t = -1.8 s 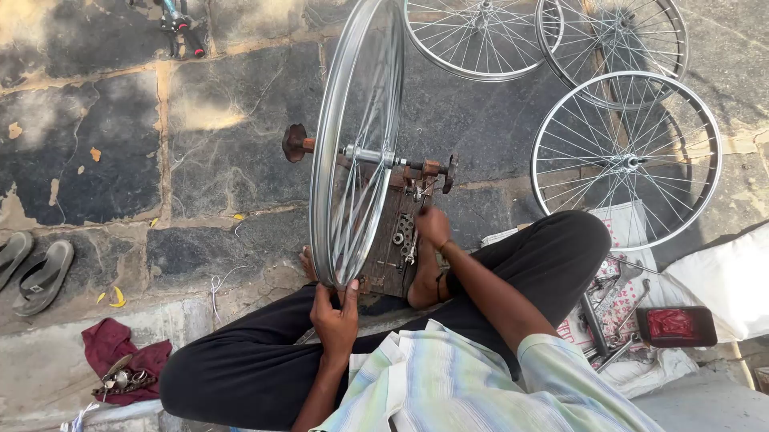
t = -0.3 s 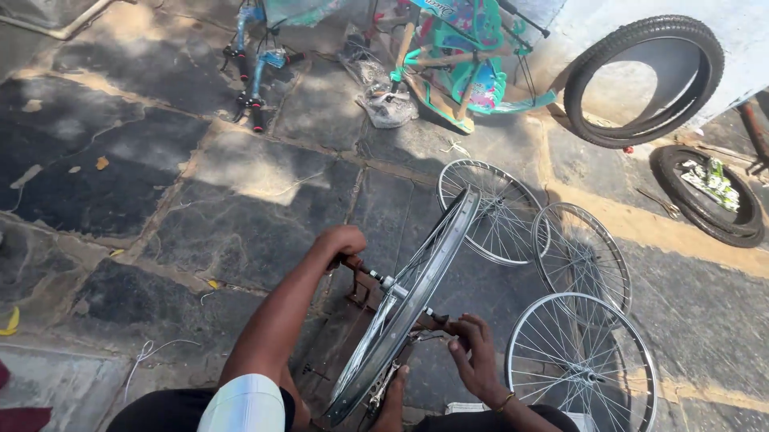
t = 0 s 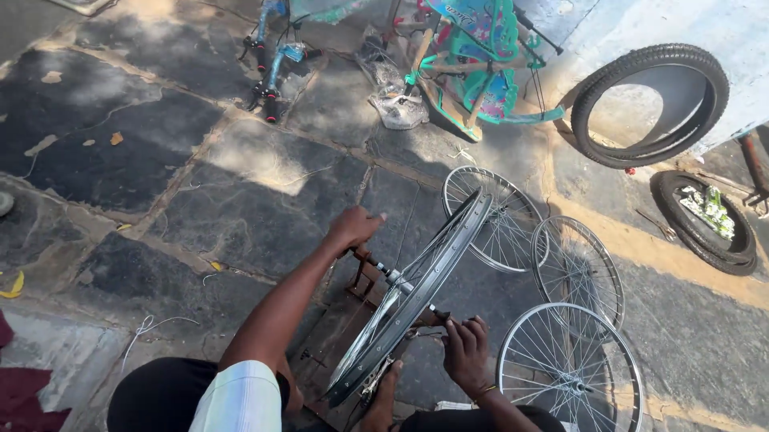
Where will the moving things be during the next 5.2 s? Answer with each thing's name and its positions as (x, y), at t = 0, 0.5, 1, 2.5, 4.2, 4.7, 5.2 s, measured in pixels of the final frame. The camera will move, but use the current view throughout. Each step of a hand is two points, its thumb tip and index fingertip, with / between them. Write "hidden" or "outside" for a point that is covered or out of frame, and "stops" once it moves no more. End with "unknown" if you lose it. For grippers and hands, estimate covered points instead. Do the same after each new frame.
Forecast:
silver spoked bicycle wheel: (410, 294) (410, 294) (410, 294) (451, 305) hidden (347, 214) (341, 199)
silver spoked bicycle wheel: (570, 383) (570, 383) (570, 383) (570, 383) (592, 376) (583, 406) (601, 329)
rusty wheel truing stand: (367, 330) (372, 341) (364, 347) (393, 343) stops
left hand: (378, 232)/(359, 239) (374, 243)/(366, 245) (366, 242)/(366, 245) (397, 276)/(404, 255) unknown
right hand: (461, 324)/(463, 309) (481, 314)/(483, 306) (473, 333)/(478, 324) (393, 391)/(402, 386) (523, 408)/(536, 410) (492, 396)/(507, 400) (648, 351)/(649, 372)

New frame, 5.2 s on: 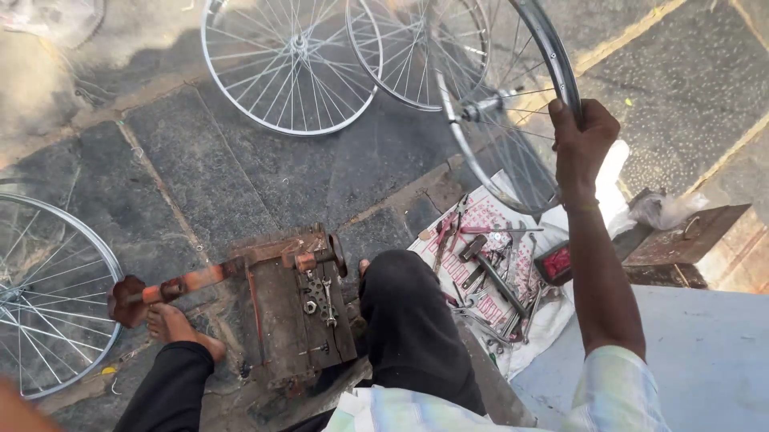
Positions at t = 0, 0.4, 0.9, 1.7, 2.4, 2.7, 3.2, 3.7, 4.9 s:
silver spoked bicycle wheel: (499, 102) (152, 196) (259, 221) (261, 230) (267, 229) (266, 224) (272, 226) (271, 230) hidden
rusty wheel truing stand: (288, 300) (288, 300) (288, 300) (288, 300) (315, 276) (314, 273) (309, 275) (312, 283) hidden
right hand: (545, 102)/(555, 122) (326, 388)/(336, 352) (387, 167)/(390, 160) (396, 181)/(401, 179) (390, 194)/(394, 190) (390, 198)/(394, 189) (392, 197)/(384, 198) (402, 229)/(389, 226) (397, 219)/(401, 196)

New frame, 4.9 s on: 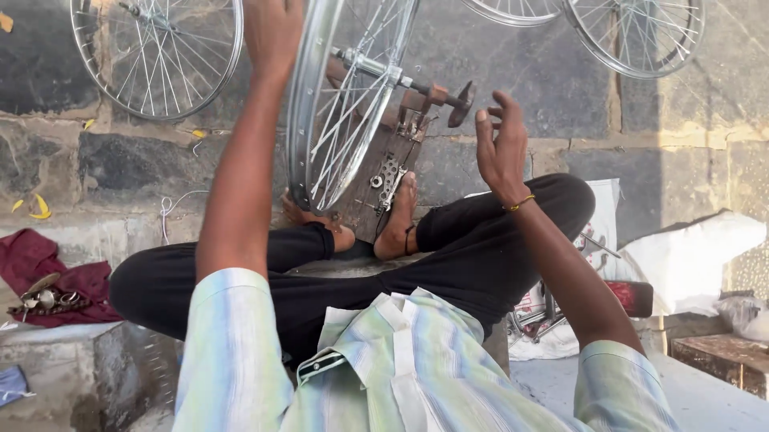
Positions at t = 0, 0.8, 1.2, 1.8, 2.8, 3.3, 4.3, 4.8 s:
silver spoked bicycle wheel: hidden (379, 89) (360, 84) (366, 68) (366, 79) (386, 79) (397, 99) (387, 92)
rusty wheel truing stand: hidden (380, 148) (387, 152) (387, 141) (386, 143) (380, 142) (355, 141) (362, 137)
right hand: (480, 118)/(494, 98) (466, 97)/(481, 77) (468, 79)/(466, 94) (455, 105)/(468, 96) (458, 105)/(469, 105) (459, 106)/(472, 99) (448, 124)/(460, 108) (455, 98)/(468, 87)

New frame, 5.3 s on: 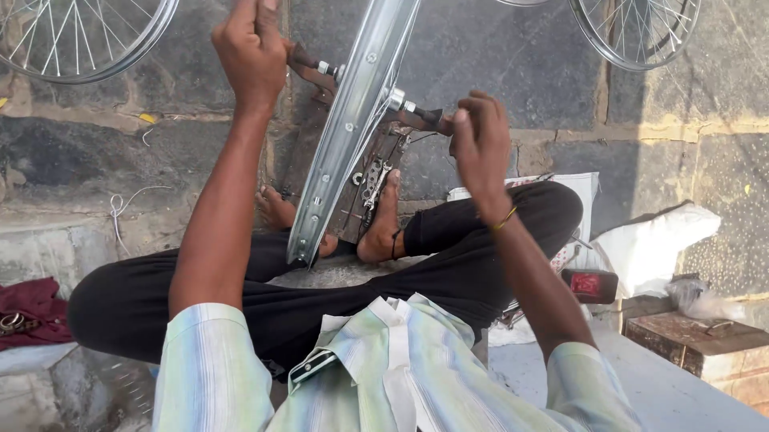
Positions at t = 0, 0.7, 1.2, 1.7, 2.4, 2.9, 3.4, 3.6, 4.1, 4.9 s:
silver spoked bicycle wheel: (363, 90) (353, 77) (350, 77) (351, 85) (346, 100) (338, 106) (337, 105) (339, 100) (292, 68) (266, 65)
round silver spoke key: (358, 179) (358, 179) (361, 172) (363, 167) (383, 191) (374, 204) (358, 208) (407, 198) (542, 219) (479, 194)
rusty wheel truing stand: (358, 156) (367, 153) (367, 150) (366, 148) (371, 133) stops
right hand: (463, 113)/(465, 107) (315, 250)/(322, 235) (354, 181)/(341, 141) (375, 178)/(369, 171) (379, 203)/(386, 192) (369, 219)/(375, 204) (361, 222)/(363, 206) (403, 208)/(414, 201) (531, 226)/(553, 209) (501, 189)/(488, 187)

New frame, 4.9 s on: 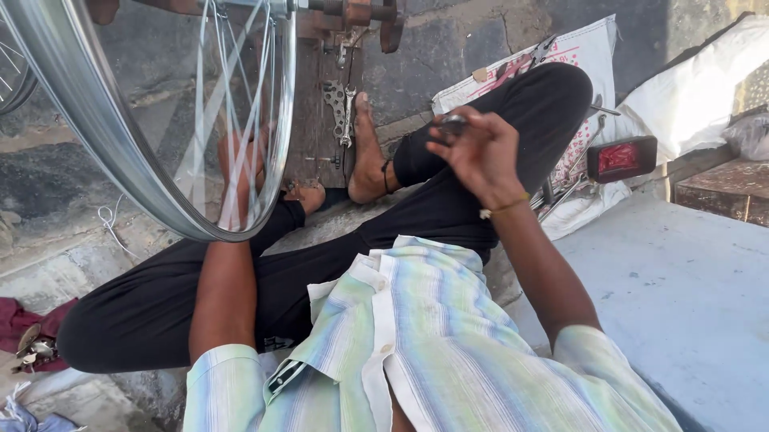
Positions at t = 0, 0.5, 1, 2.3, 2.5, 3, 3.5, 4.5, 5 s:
silver spoked bicycle wheel: (180, 42) (190, 14) (195, 37) (195, 37) (195, 37) (195, 37) (195, 37) (214, 42) (271, 27)
round silver spoke key: (452, 124) (379, 78) hidden hidden (344, 168) (340, 152) (320, 154) (305, 163) (298, 167)
dark metal ring tool: hidden hidden hidden hidden (374, 123) (372, 21) hidden hidden hidden
left hand: (270, 127)/(261, 149) (143, 181)/(144, 175) (353, 186)/(351, 177) (324, 125)/(346, 130) (338, 130)/(350, 145) (321, 124)/(344, 144) (261, 130)/(332, 99) (164, 125)/(161, 116) (255, 97)/(258, 100)
right hand: (472, 112)/(458, 114) (362, 53)/(360, 57) (347, 62)/(345, 54) (362, 112)/(365, 115) (373, 106)/(369, 109) (381, 4)/outside (356, 128)/(355, 110) (314, 163)/(308, 148) (285, 188)/(299, 168)

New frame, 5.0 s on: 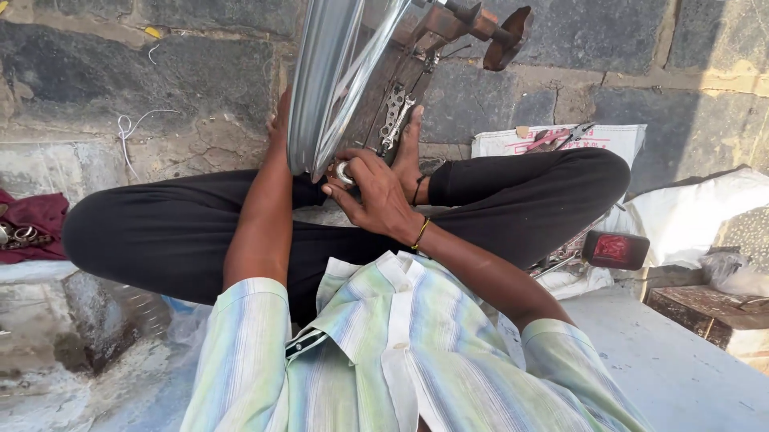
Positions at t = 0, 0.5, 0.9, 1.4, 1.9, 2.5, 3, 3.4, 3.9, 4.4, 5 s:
silver spoked bicycle wheel: (352, 30) (349, 28) (361, 30) (357, 24) (390, 43) (399, 64) (386, 80) (367, 65) (370, 130) (392, 112) (395, 95)
round silver spoke key: (345, 173) (331, 183) (335, 184) (379, 158) (338, 105) (318, 128) (362, 75) (363, 69) (365, 62) (366, 55) hidden
left hand: (308, 86)/(308, 90) (318, 100)/(312, 101) (323, 104)/(315, 103) (318, 80)/(316, 84) (330, 188)/(292, 126) (332, 182)/(312, 130) (335, 184)/(306, 135) (337, 185)/(306, 144) (336, 220)/(328, 169) (353, 188)/(284, 108) (349, 204)/(318, 154)
right hand: (326, 189)/(346, 174) (318, 185)/(334, 184) (326, 191)/(342, 184) (370, 174)/(379, 163) (329, 147)/(343, 94) (322, 144)/(324, 122) (310, 163)/(329, 149) (337, 142)/(315, 88) (330, 161)/(340, 136) (370, 97)/(385, 41) (346, 169)/(321, 87)

